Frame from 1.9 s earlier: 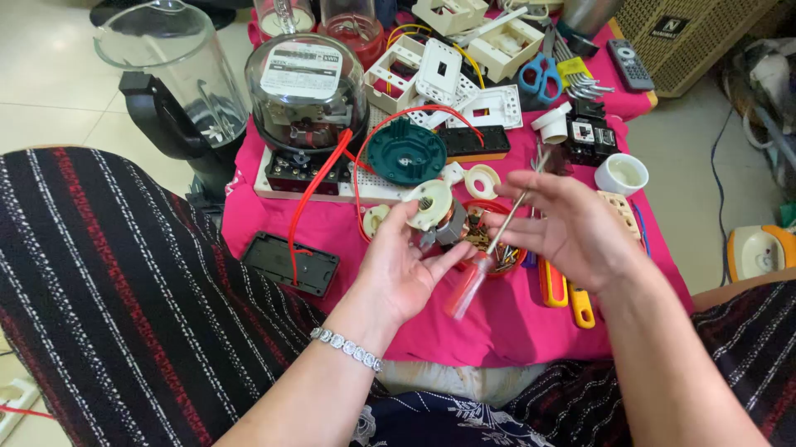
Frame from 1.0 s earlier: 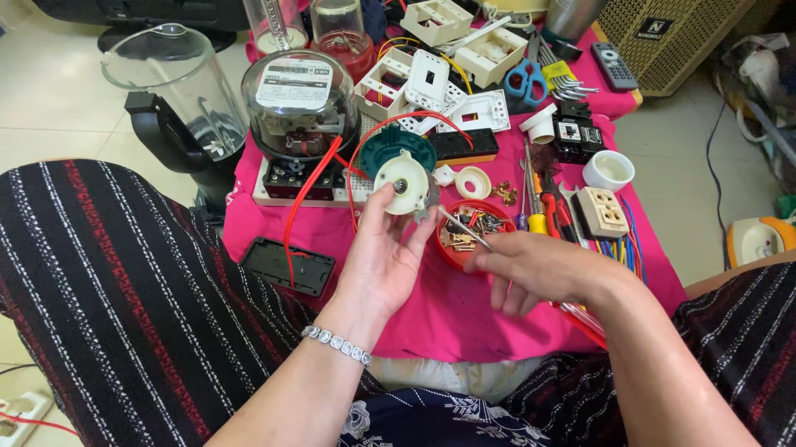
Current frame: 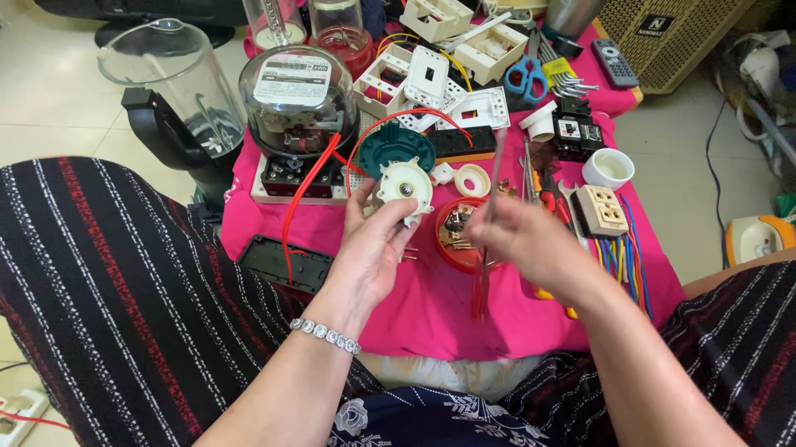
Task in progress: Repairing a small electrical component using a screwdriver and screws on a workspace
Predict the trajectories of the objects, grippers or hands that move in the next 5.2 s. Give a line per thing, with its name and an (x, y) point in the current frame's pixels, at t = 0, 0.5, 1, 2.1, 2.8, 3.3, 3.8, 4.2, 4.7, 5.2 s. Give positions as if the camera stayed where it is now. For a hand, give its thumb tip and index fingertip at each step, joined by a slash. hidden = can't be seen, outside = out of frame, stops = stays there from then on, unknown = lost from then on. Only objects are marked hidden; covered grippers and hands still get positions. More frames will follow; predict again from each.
small motor with cream housing: (404, 191) (393, 163) (389, 173) (395, 174) (392, 161) (451, 200) (462, 228) (461, 246) (453, 233) (375, 187)
long screwdriver with translucent red handle: (489, 223) (497, 250) (475, 240) (478, 248) (497, 233) (493, 235) (501, 231) (505, 229) (501, 222) (468, 229)
left hand: (419, 198)/(372, 179) (406, 182)/(356, 141) (399, 188)/(359, 155) (396, 201)/(374, 135) (402, 176)/(386, 164) (487, 212)/(441, 194) (481, 207)/(448, 192) (487, 250)/(453, 212) (476, 266)/(456, 210) (403, 189)/(355, 173)
right hand: (476, 233)/(470, 225) (476, 243)/(470, 229) (484, 255)/(462, 223) (486, 255)/(462, 232) (483, 234)/(462, 232) (474, 205)/(459, 217) (478, 217)/(472, 220) (470, 241)/(476, 228) (464, 243)/(471, 224) (474, 249)/(464, 225)

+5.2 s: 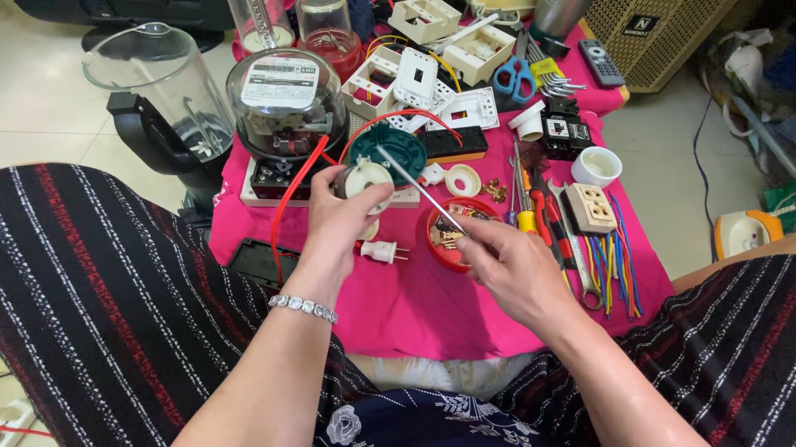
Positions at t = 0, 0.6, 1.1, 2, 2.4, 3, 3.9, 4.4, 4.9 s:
small motor with cream housing: (364, 186) (368, 186) (367, 180) (375, 170) (382, 172) (375, 184) (417, 210) (387, 200) (436, 228)
long screwdriver with translucent red handle: (458, 227) (454, 245) (457, 251) (453, 261) (458, 276) (560, 203) (556, 212) stops
left hand: (392, 188)/(344, 173) (399, 197)/(353, 167) (393, 204)/(351, 159) (408, 196)/(361, 143) (406, 196)/(367, 149) (393, 184)/(355, 164) (405, 180)/(404, 194) (373, 169)/(383, 191) (428, 191)/(434, 217)
right hand: (463, 248)/(453, 224) (461, 254)/(447, 235) (461, 260)/(441, 241) (458, 263)/(432, 257) (464, 267)/(429, 269) (552, 203)/(534, 188) (531, 190)/(523, 176) (514, 201)/(499, 190) (449, 219)/(441, 214)

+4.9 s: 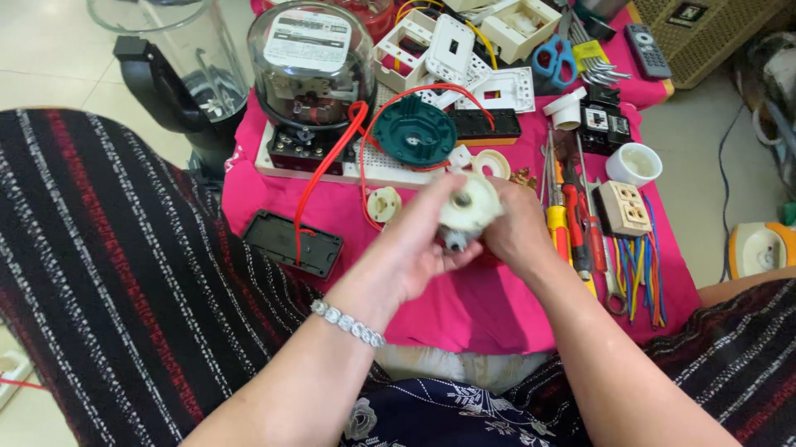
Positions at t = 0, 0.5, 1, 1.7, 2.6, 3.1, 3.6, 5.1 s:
small motor with cream housing: (464, 209) (385, 173) (439, 196) (445, 215) (442, 208) (448, 207) (467, 217) (466, 211)
cream plastic gear assembly: (384, 204) (424, 181) (490, 144) (458, 191) (446, 187) (450, 187) (472, 203) hidden
white round plastic cover with center hole: (491, 165) (491, 165) (491, 165) (491, 165) (495, 171) (533, 153) (521, 192) (480, 196)
left hand: (462, 169)/(461, 197) (361, 124)/(378, 152) (395, 147)/(427, 174) (408, 150)/(443, 181) (408, 147)/(437, 180) (410, 150)/(441, 185) (432, 168)/(470, 183) (426, 165)/(473, 181)
right hand: (474, 201)/(465, 195) (406, 197)/(404, 198) (505, 172)/(517, 140) (463, 209)/(475, 175) (501, 178)/(497, 177) (538, 149)/(543, 151) (550, 178)/(515, 164) (451, 236)/(492, 175)

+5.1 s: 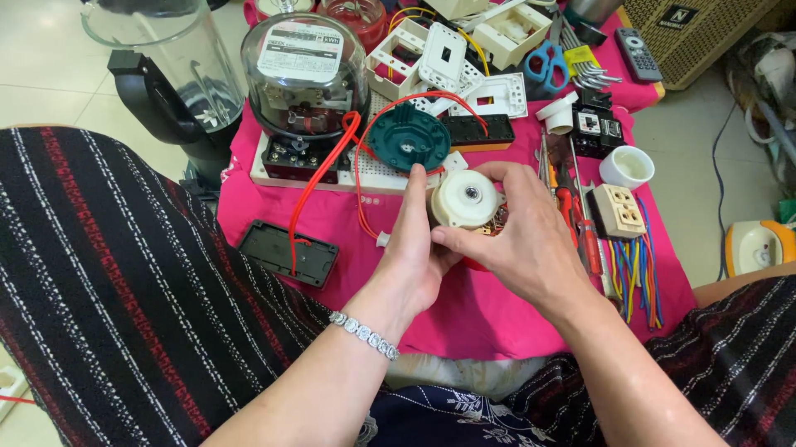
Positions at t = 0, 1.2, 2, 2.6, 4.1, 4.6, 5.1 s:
small motor with cream housing: (455, 214) (468, 214) (438, 206) (353, 164) (434, 235) (440, 226) (453, 211)
white round plastic cover with center hole: (468, 199) (473, 197) (440, 184) (350, 140) (441, 217) (444, 212) (456, 200)
white two-pin plug with red cord: (384, 240) (384, 240) (388, 237) (390, 235) (365, 214) stops
left hand: (414, 169)/(461, 184) (459, 179)/(483, 180) (431, 149)/(438, 183) (326, 88)/(355, 140) (441, 185)/(424, 211) (449, 170)/(435, 187) (468, 190)/(444, 167)
right hand: (441, 239)/(479, 177) (451, 238)/(474, 182) (475, 245)/(485, 204) (407, 251)/(419, 225) (521, 248)/(525, 255) (461, 195)/(452, 204) (473, 193)/(453, 184)

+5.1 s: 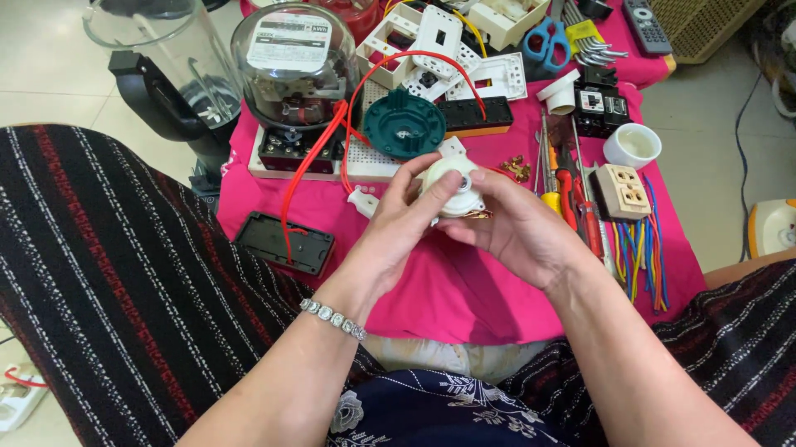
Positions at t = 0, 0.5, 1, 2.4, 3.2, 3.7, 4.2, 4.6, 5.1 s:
small motor with cream housing: (450, 195) (445, 197) (445, 194) (419, 202) stops
white round plastic cover with center hole: (453, 184) (449, 194) (450, 198) (421, 190) stops
left hand: (462, 172)/(441, 151) (478, 226)/(449, 153) (488, 228)/(444, 158) (453, 200)/(409, 198) stops
right hand: (470, 175)/(452, 168) (467, 187)/(456, 161) (471, 192)/(452, 158) (509, 204)/(480, 186) (505, 198)/(480, 180) (510, 196)/(480, 178) (515, 200)/(483, 185) (533, 197)/(502, 183) (536, 195)/(507, 182)

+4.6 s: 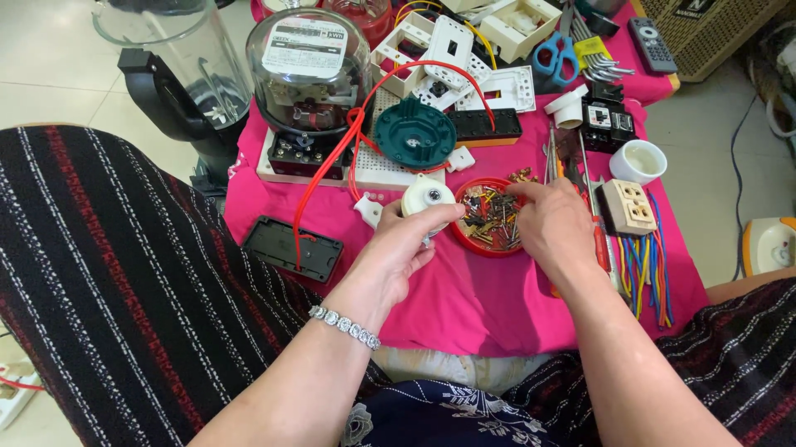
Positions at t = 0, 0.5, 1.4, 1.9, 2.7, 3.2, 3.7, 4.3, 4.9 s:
right hand: (539, 209)/(508, 194) (542, 207)/(513, 192) (526, 209)/(496, 206) (528, 210)/(494, 210) (515, 218)/(479, 216) (486, 220)/(480, 212) (486, 228)/(485, 221) (507, 220)/(492, 213) (498, 234)/(483, 223)

